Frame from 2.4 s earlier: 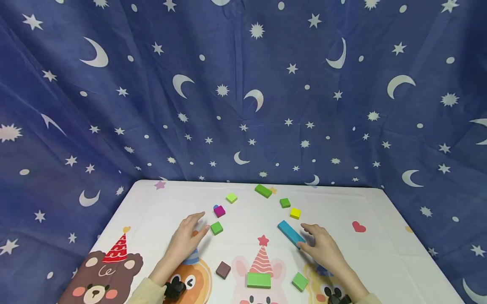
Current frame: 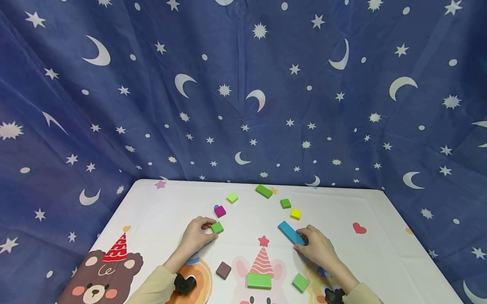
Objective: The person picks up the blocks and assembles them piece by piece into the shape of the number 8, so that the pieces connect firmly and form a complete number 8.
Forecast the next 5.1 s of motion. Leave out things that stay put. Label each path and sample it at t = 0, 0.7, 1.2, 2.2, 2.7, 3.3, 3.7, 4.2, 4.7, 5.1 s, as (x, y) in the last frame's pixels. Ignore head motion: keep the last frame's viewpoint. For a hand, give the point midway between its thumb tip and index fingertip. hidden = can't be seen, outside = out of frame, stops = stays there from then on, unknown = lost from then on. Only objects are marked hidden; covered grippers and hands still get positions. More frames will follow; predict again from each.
small green square block: (217, 227) (217, 227) (217, 228) (220, 230) (224, 231) (227, 231) (230, 232) (235, 234) (239, 235) (241, 235)
long blue block: (291, 234) (291, 234) (290, 234) (282, 233) (277, 233) (272, 232) (270, 231) (267, 230) (265, 229) (263, 228)
left hand: (216, 229) (216, 228) (216, 229) (219, 231) (223, 231) (226, 233) (228, 233) (232, 234) (237, 234) (238, 235)
right hand: (295, 239) (294, 240) (294, 239) (286, 237) (281, 236) (275, 234) (275, 233) (272, 231) (270, 230) (269, 229)

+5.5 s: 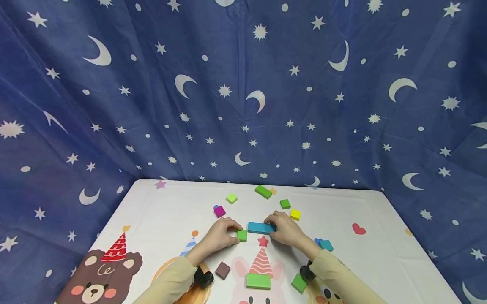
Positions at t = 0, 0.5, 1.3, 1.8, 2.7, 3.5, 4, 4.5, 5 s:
right hand: (267, 229) (266, 228) (265, 228) (271, 227) (289, 229) (310, 237) (318, 240) (321, 242) (321, 245)

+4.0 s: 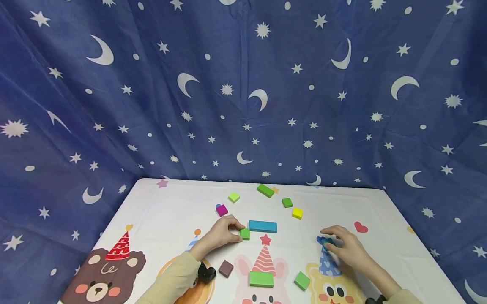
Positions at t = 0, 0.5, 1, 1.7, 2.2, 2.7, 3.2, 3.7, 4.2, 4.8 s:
small blue square block: (328, 243) (328, 243) (328, 244) (328, 243) (329, 244) (328, 244) (322, 241) (315, 238) (306, 233) (295, 231)
right hand: (321, 238) (323, 240) (324, 243) (325, 244) (325, 244) (324, 243) (319, 240) (312, 236) (303, 233) (292, 232)

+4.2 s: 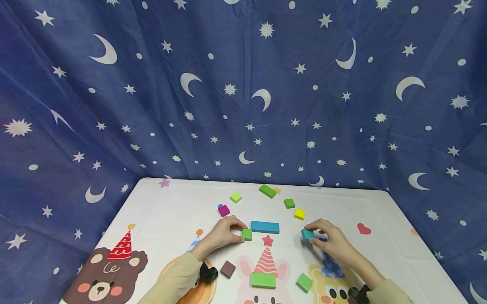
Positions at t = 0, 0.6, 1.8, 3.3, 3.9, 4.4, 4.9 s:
small blue square block: (308, 235) (298, 232) (287, 237) stops
left hand: (245, 234) (245, 234) (245, 234) (245, 235) (245, 234) (241, 231) (234, 237)
right hand: (305, 234) (295, 233) (285, 236) (281, 237) stops

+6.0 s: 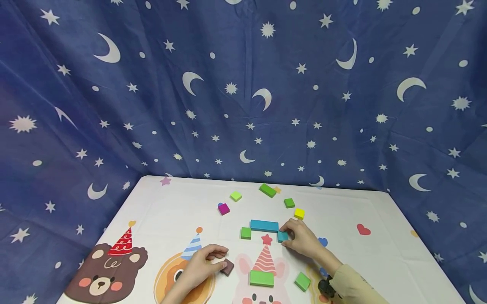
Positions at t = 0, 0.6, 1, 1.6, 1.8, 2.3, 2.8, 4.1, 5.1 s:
brown square block: (227, 267) (226, 268) (227, 267) (227, 267) (227, 267) (228, 267) (229, 266) (237, 252) (246, 244)
left hand: (228, 256) (228, 265) (228, 267) (226, 266) (227, 266) (228, 266) (229, 266) (236, 252) (244, 245)

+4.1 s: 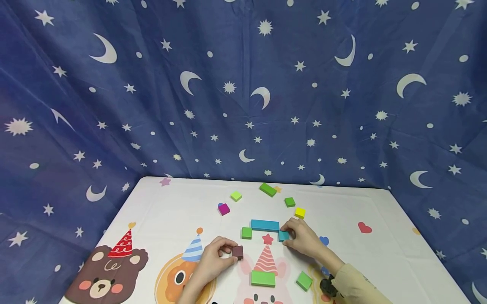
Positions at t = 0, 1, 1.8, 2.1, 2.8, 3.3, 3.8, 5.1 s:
brown square block: (237, 252) (246, 244) stops
left hand: (237, 252) (245, 245) stops

